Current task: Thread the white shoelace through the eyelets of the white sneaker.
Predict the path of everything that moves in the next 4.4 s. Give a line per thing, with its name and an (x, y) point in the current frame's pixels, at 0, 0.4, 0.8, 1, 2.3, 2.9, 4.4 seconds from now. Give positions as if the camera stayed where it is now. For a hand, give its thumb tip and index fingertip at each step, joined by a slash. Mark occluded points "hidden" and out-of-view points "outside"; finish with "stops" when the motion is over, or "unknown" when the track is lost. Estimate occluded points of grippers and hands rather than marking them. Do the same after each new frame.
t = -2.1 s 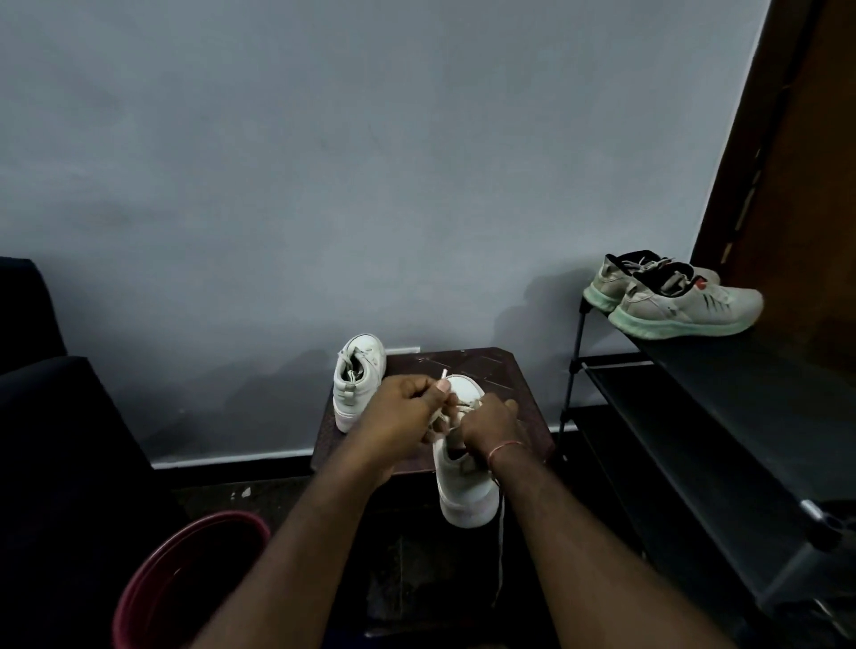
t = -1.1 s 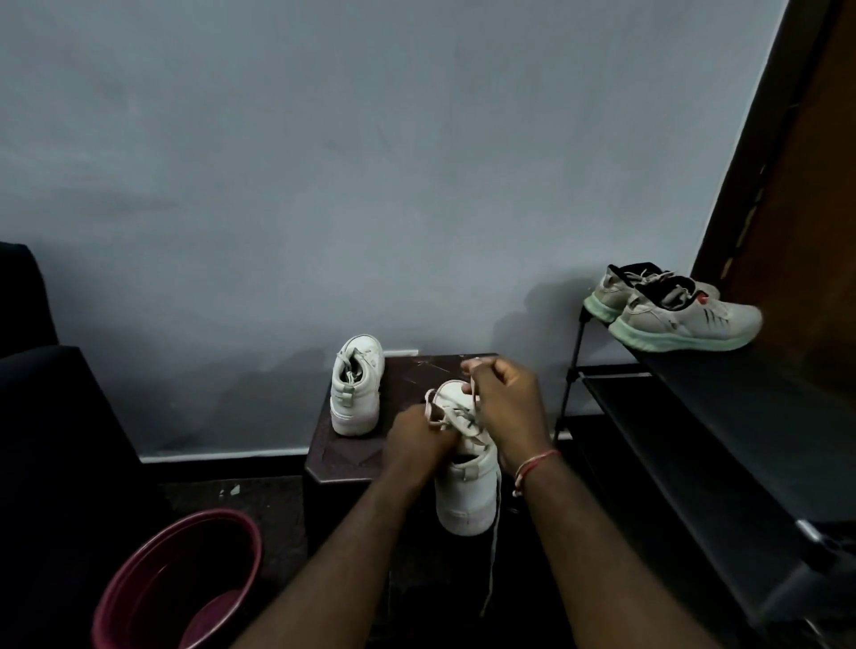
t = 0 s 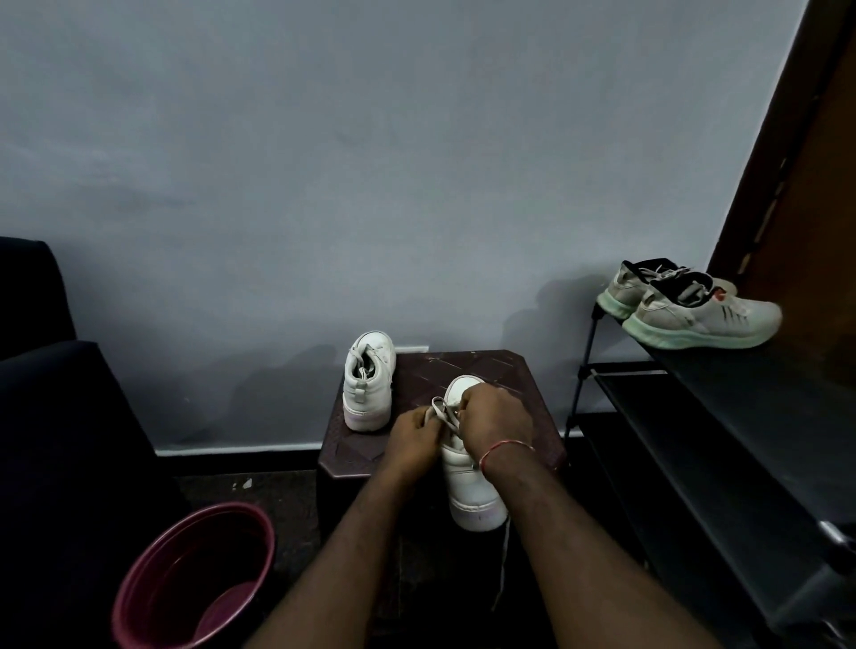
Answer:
white shoelace: (447, 415) (449, 422) (445, 423) (447, 422) (442, 424) (441, 424) (449, 443)
left hand: (441, 416)/(458, 427) (442, 421)/(452, 427) (440, 430)/(453, 425) (443, 430)/(457, 428) (422, 409)/(425, 417) (425, 390)/(440, 403) (438, 456)/(420, 475)
right hand: (467, 406)/(462, 401) (485, 389)/(479, 388) (469, 410)/(459, 404) (466, 410)/(459, 405) (444, 433)/(458, 413) (451, 436)/(463, 415) (447, 474)/(467, 425)

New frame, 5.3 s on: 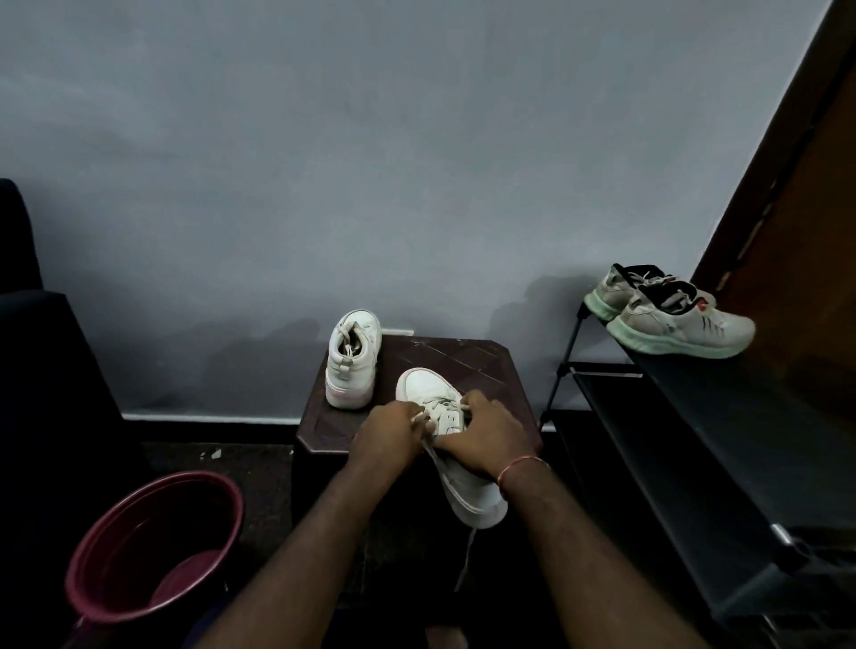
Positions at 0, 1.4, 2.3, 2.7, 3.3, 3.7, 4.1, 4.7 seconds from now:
white sneaker: (452, 448) (435, 445) stops
white shoelace: (433, 415) (434, 399) (435, 396) (441, 397) (427, 401) (424, 386) (415, 394) (408, 414)
left hand: (429, 415)/(416, 426) (413, 391)/(411, 406) (411, 385)/(402, 389) (427, 385)/(415, 386) (421, 340)/(425, 353) (391, 329)/(403, 332) (417, 361)/(435, 376) (406, 371)/(413, 377)
right hand: (426, 432)/(459, 404) (463, 392)/(466, 412) (464, 390)/(463, 400) (469, 387)/(474, 395) (464, 349)/(463, 342) (461, 362)/(456, 348) (426, 390)/(426, 378) (416, 376)/(408, 410)

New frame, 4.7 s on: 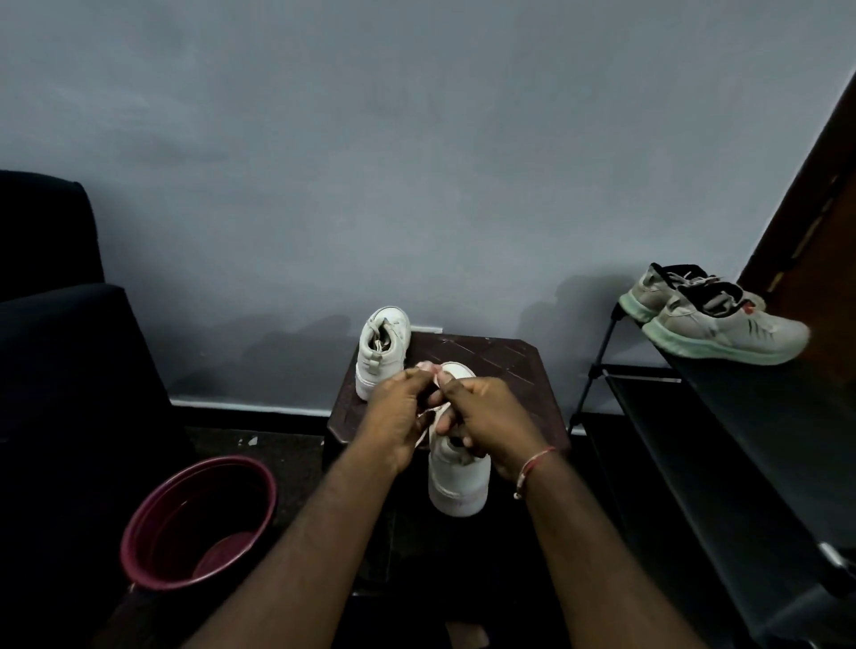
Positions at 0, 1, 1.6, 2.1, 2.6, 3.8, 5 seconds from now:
white shoelace: (433, 408) (440, 415) (430, 422) (431, 422) (430, 420) (452, 409) (480, 402)
left hand: (433, 367)/(439, 372) (450, 422)/(452, 422) (441, 428)/(439, 430) (463, 424)/(461, 427) (459, 430)/(456, 433) (464, 416)/(453, 425) (473, 397)/(472, 398)
right hand: (442, 371)/(433, 405) (483, 426)/(483, 410) (483, 438)/(494, 419) (480, 443)/(490, 424) (468, 438)/(477, 422) (484, 416)/(475, 387) (501, 415)/(499, 407)

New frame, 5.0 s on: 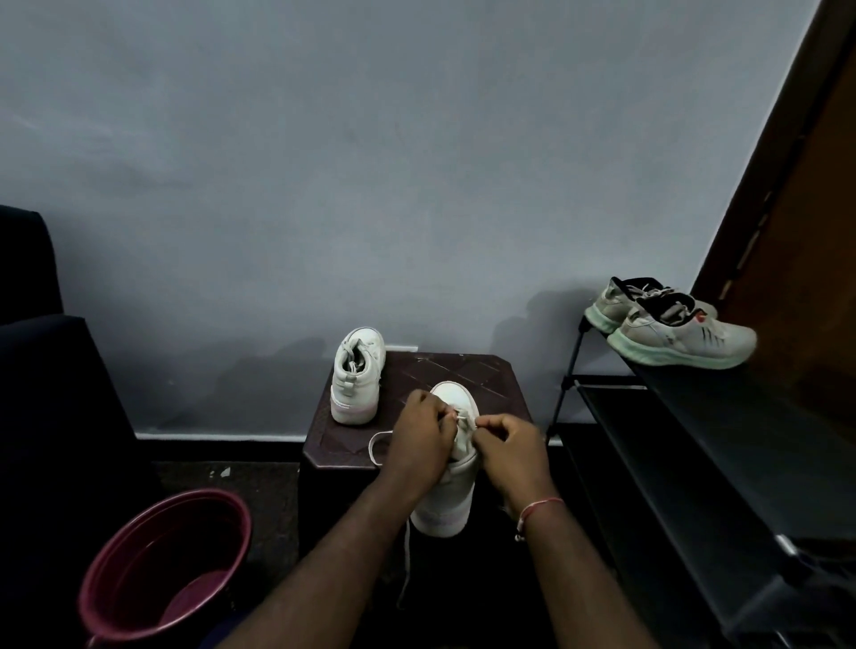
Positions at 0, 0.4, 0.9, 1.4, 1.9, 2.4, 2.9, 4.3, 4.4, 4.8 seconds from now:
white shoelace: (455, 419) (458, 422) (463, 427) (471, 418) (486, 409) (477, 419) (481, 415) (483, 418) (481, 413) (481, 400)
left hand: (447, 414)/(447, 415) (459, 420)/(461, 423) (466, 416)/(465, 421) (465, 418)/(473, 404) (467, 413)/(473, 410) (464, 413)/(471, 410) (467, 409)/(470, 408) stops
right hand: (475, 430)/(473, 423) (480, 438)/(467, 426) (480, 440)/(467, 425) (477, 420)/(467, 422) (554, 353)/(545, 359) (488, 418)/(484, 430) (486, 392)/(478, 399) (487, 416)/(500, 444) (487, 401)/(490, 428) (476, 410)/(469, 405)

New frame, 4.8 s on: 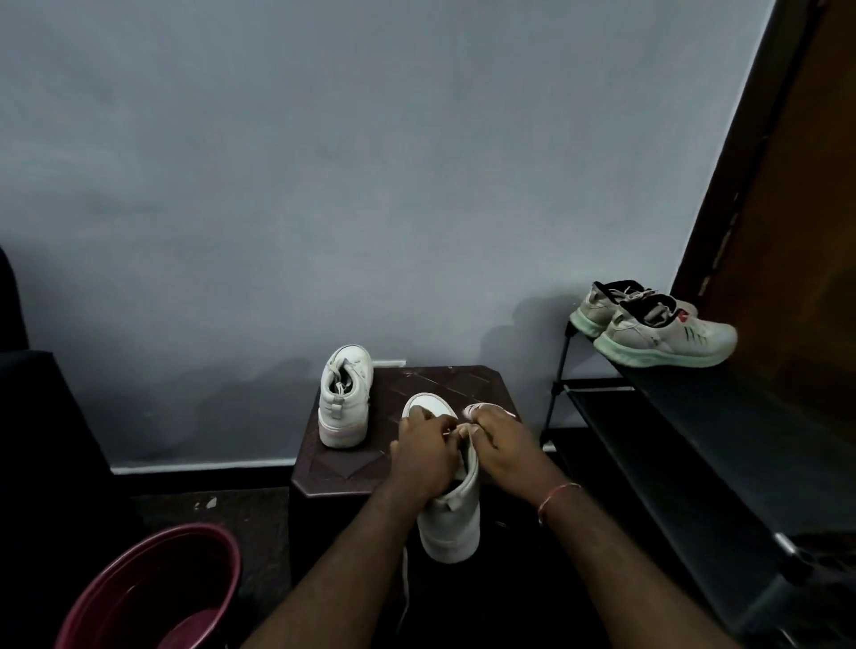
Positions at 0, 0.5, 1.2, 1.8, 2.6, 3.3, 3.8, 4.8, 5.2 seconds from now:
white sneaker: (444, 479) (443, 479) (443, 479) (441, 466) (437, 467) (435, 459) (437, 464) (428, 450) (432, 453)
white shoelace: (473, 415) (468, 433) (470, 399) (477, 424) (452, 421) (450, 401) (455, 422) (434, 419) (435, 420)
left hand: (461, 424)/(459, 423) (452, 445)/(458, 428) (443, 436)/(454, 423) (455, 422)/(450, 411) (432, 369)/(444, 359) (422, 361)/(429, 384) (448, 404)/(448, 398) (432, 534)/(451, 513) (437, 523)/(449, 499)
right hand: (469, 426)/(462, 421) (450, 431)/(483, 450) (518, 377)/(510, 390) (495, 394)/(509, 387) (446, 421)/(442, 416) (470, 365)/(471, 367) (449, 397)/(452, 399) (462, 425)/(464, 430) (454, 433)/(458, 443)

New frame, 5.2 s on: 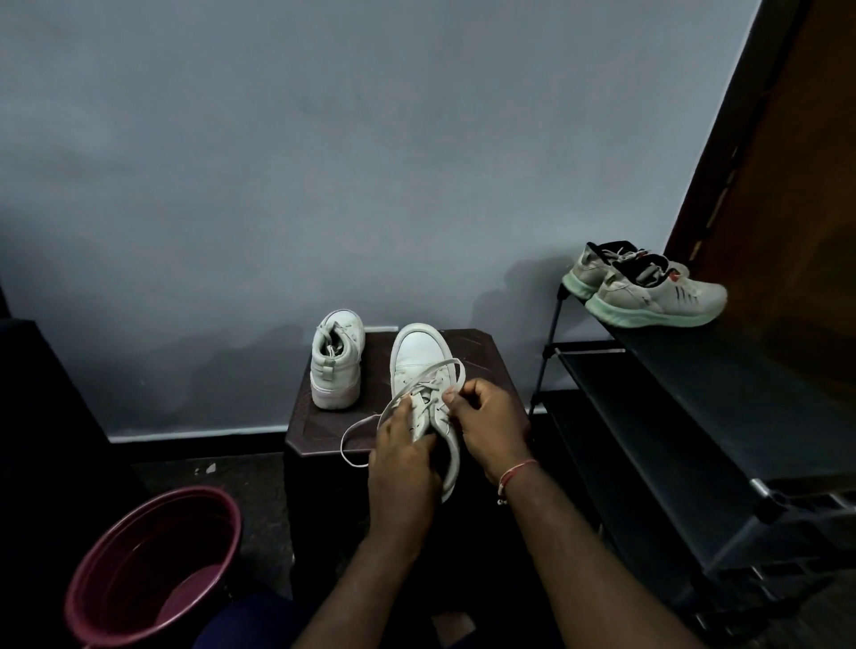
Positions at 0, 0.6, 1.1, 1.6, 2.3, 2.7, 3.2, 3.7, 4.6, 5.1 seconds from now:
white sneaker: (424, 411) (420, 412) (420, 415) (424, 423) (422, 429) (424, 430) (423, 429) (424, 429) (426, 431) (425, 436)
white shoelace: (427, 379) (418, 381) (417, 384) (425, 377) (416, 384) (415, 390) (424, 381) (422, 388) (430, 385) (453, 350)
left hand: (429, 476)/(441, 453) (429, 441)/(426, 426) (445, 451)/(430, 396) (410, 389)/(410, 388) (409, 393)/(415, 390) (404, 395)/(403, 408) (429, 381)/(422, 403) (407, 406)/(406, 421) (424, 388)/(416, 401) (458, 308)/(460, 316)
right hand: (445, 391)/(449, 400) (426, 399)/(434, 407) (433, 427)/(426, 401) (438, 420)/(428, 419) (448, 411)/(433, 398) (443, 403)/(432, 399) (435, 401)/(434, 394) (435, 401)/(433, 393) (430, 403)/(435, 400) (422, 395)/(428, 390)

